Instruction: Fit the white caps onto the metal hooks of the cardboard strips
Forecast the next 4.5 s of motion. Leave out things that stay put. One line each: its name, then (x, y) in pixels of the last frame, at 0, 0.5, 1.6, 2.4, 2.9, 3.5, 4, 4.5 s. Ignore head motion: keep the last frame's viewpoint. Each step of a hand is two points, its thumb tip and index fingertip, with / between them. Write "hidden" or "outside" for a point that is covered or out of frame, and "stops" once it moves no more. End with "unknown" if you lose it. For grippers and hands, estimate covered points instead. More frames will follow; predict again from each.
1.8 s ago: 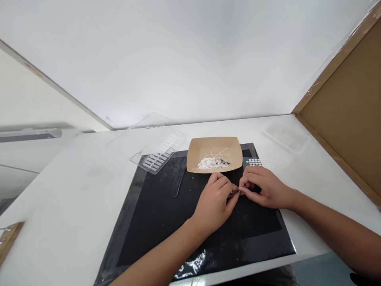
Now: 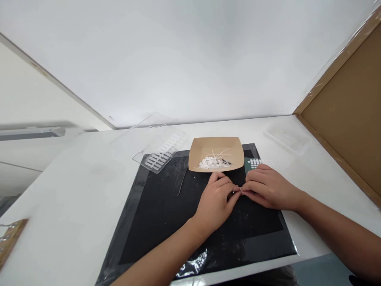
right hand: (245, 190)/(247, 192) (244, 190)/(250, 194) (247, 189)/(248, 190) (246, 189)/(250, 190) (257, 168)/(255, 163) (249, 160)/(252, 162) stops

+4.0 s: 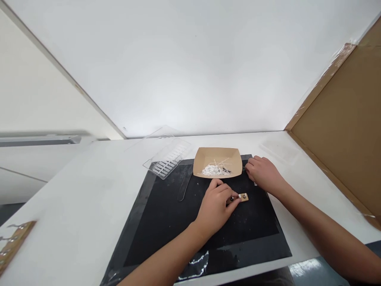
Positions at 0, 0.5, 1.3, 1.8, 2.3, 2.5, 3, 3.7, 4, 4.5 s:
small white adhesive cap: hidden hidden hidden (249, 165) (240, 191) (240, 192) (241, 193) (243, 194) stops
left hand: (239, 199)/(238, 200) (239, 199)/(237, 199) (238, 200)/(236, 200) (238, 199)/(237, 196) (239, 194)/(240, 192) (239, 194)/(241, 195) (238, 194)/(240, 199) (242, 196)/(244, 197) (243, 197)/(244, 193) (245, 198)/(246, 191)
right hand: (248, 168)/(250, 174) (248, 168)/(249, 173) (248, 168)/(247, 165) (250, 166)/(255, 165) (240, 190)/(251, 190) (241, 191)/(252, 193) (245, 193)/(241, 192) (245, 194)/(246, 197) (249, 190)/(251, 194) (249, 194)/(251, 197)

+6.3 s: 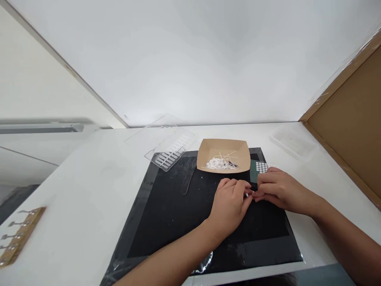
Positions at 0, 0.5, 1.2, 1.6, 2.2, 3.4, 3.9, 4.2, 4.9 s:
wooden strip with five metal pegs: (245, 197) (245, 197) (245, 197) (245, 197) (241, 199) (236, 197) stops
left hand: (250, 194)/(250, 191) (251, 195)/(250, 192) (252, 195)/(250, 191) (252, 195)/(249, 194) (251, 201)/(247, 193) (227, 195)/(223, 198) (227, 202)/(224, 200) (226, 200)/(225, 200) (223, 199)/(225, 202)
right hand: (257, 195)/(258, 198) (259, 191)/(256, 192) (257, 189)/(256, 196) (257, 191)/(254, 196) (256, 194)/(252, 196) (252, 202)/(251, 195) stops

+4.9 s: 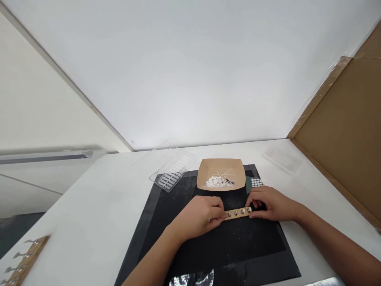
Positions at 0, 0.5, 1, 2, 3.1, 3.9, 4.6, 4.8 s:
left hand: (223, 216)/(224, 220) (223, 215)/(223, 218) (222, 215)/(222, 219) (222, 216)/(222, 216) (227, 217)/(224, 213) (230, 222)/(227, 212) (231, 225)/(229, 213) (231, 215)/(233, 209)
right hand: (250, 217)/(249, 210) (250, 217)/(248, 209) (250, 217)/(248, 210) (250, 216)/(249, 210) (265, 189)/(264, 186) (259, 186)/(259, 190) (255, 182)/(257, 185) (253, 184)/(251, 185)

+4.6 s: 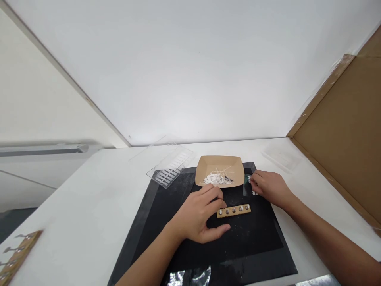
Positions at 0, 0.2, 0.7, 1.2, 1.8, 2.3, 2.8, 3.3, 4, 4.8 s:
small white adhesive cap: hidden hidden hidden (237, 207) (239, 208) (239, 211) hidden hidden (229, 211) (229, 212)
left hand: (228, 222)/(227, 211) (229, 212)/(232, 207) (236, 212)/(240, 208) (234, 209)/(235, 209) (237, 211)/(238, 213) (238, 215)/(239, 216) (231, 211)/(233, 210) (229, 217)/(224, 211) (231, 215)/(229, 215) (231, 216)/(228, 218)
right hand: (254, 180)/(256, 184) (252, 181)/(249, 183) (239, 207)/(236, 207) (239, 207)/(236, 210) (239, 210)/(240, 212) (239, 212)/(241, 213) (243, 202)/(245, 208) (236, 204)/(236, 207) (233, 207)/(235, 213) (233, 209)/(234, 214)

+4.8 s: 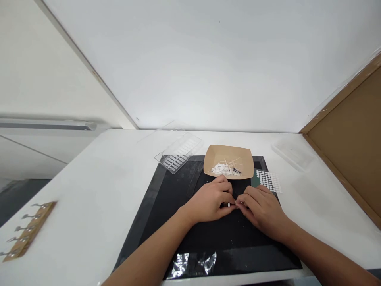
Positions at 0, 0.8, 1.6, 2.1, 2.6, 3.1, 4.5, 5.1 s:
right hand: (240, 200)/(241, 205) (240, 201)/(240, 205) (241, 204)/(241, 204) (238, 202)/(239, 202) (237, 202)/(239, 204) (241, 200)/(242, 202) (259, 174)/(260, 179) (263, 174)/(262, 176)

